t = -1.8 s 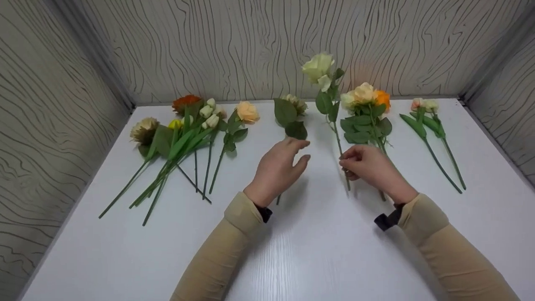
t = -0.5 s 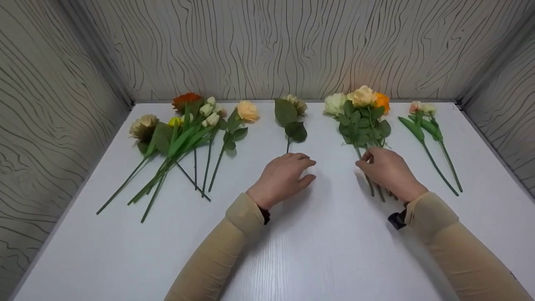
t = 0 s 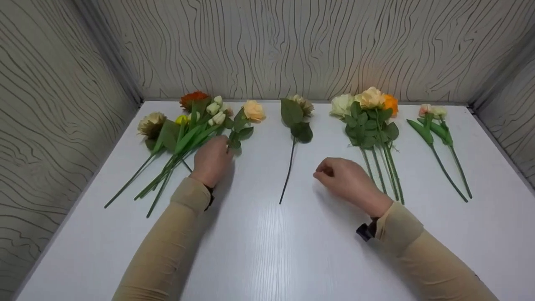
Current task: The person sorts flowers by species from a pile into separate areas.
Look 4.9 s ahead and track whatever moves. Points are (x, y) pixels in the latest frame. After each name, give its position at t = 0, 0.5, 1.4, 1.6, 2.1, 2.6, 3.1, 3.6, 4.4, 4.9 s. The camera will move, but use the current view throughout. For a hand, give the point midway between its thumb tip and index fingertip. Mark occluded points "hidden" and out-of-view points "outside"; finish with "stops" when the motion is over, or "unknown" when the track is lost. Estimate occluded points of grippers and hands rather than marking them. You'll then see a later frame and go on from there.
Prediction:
peach rose: (237, 136) (235, 137) (248, 114) (286, 122) (333, 128) (352, 121) (355, 113) (373, 130) stops
left hand: (239, 156) (228, 165) (244, 153) (279, 160) (334, 176) (341, 194) (346, 195) (372, 234) (366, 228) (266, 168)
right hand: (322, 182) (276, 209) (316, 181) (323, 172) (336, 158) (354, 144) (360, 144) (387, 154) (391, 148) (354, 156)

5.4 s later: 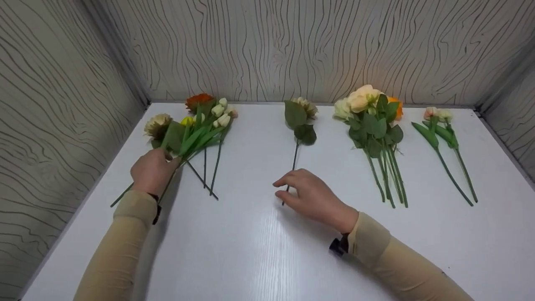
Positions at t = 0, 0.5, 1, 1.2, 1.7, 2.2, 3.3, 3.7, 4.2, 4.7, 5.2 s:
pale yellow tulip: (181, 153) (180, 153) (177, 147) (182, 137) (281, 114) (295, 119) (353, 125) (450, 135) (456, 148) stops
left hand: (182, 168) (179, 175) (177, 170) (189, 159) (291, 139) (305, 142) (342, 170) (375, 220) (371, 222) (369, 221) (317, 181)
right hand: (283, 197) (280, 198) (283, 196) (286, 193) (307, 175) (306, 178) (373, 163) (461, 165) (470, 182) (470, 175) (410, 152)

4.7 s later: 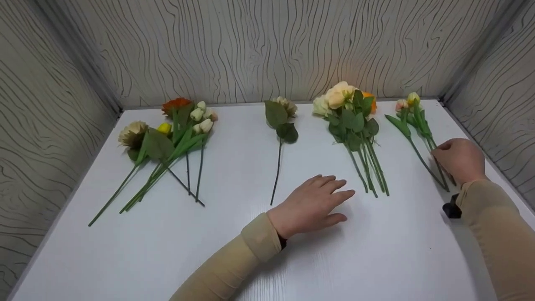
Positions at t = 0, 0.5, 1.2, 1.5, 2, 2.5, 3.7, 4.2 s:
bright yellow tulip: (137, 165) (137, 165) (137, 165) (139, 165) (135, 160) (180, 123) (283, 119) (320, 96)
left hand: (355, 212) (303, 178) (153, 175) (138, 183) (133, 178) (187, 142) (285, 138) (314, 151)
right hand: (440, 160) (387, 143) (271, 197) (275, 195) (276, 194) (283, 184) (290, 172) (335, 149)

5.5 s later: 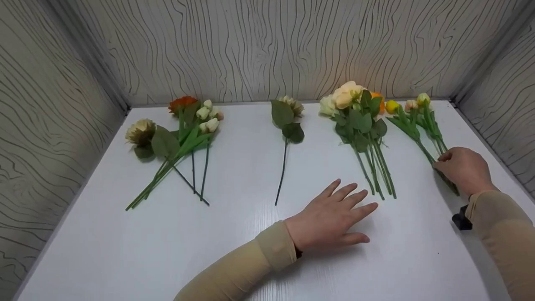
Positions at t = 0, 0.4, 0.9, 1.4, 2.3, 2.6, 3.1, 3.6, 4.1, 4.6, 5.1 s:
beige sunflower: (162, 152) (162, 152) (162, 152) (162, 152) (170, 154) (166, 153) (189, 137) (284, 106) (277, 113) (279, 118) (275, 130)
left hand: (378, 229) (376, 228) (346, 199) (214, 162) (184, 178) (179, 176) (201, 156) (284, 138) (287, 143) (289, 147) (277, 153)
right hand: (443, 172) (442, 171) (417, 141) (313, 175) (283, 195) (284, 193) (285, 188) (288, 179) (286, 185) (286, 183) (301, 161)

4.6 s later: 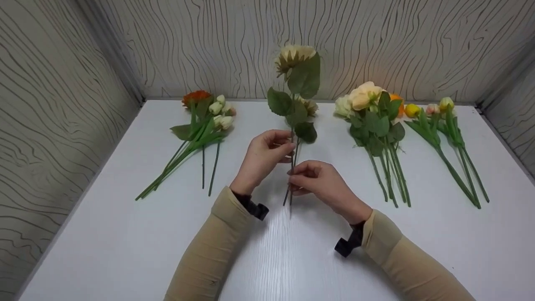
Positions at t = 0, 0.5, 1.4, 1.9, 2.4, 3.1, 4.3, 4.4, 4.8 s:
beige sunflower: (293, 121) (286, 132) (286, 143) (292, 137) stops
white tulip: (187, 140) (187, 140) (187, 140) (187, 140) (186, 144) (179, 141) (311, 120) (305, 125) (300, 130)
left hand: (300, 147) (288, 153) (287, 159) (243, 151) (180, 161) (180, 154) (310, 143) (305, 140) (304, 141)
right hand: (296, 184) (312, 163) (312, 163) (304, 174) (268, 208) (271, 201) (318, 184) (316, 188) (315, 188)

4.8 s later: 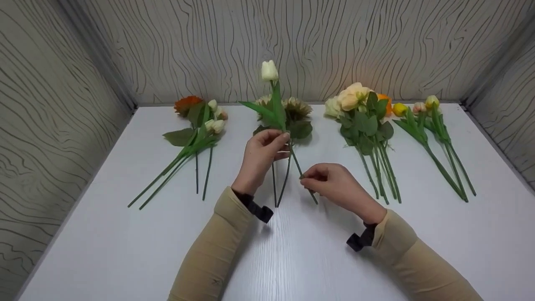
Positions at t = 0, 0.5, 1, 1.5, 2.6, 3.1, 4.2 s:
white tulip: (283, 130) (322, 125) (435, 130) (435, 140) stops
pink-tinged white tulip: (186, 158) (186, 158) (186, 158) (186, 158) (186, 158) (186, 158) (196, 150)
left hand: (295, 143) (329, 159) (391, 239) unknown
right hand: (307, 188) (338, 164) (442, 157) (450, 169) (408, 146) (298, 184) (276, 195)

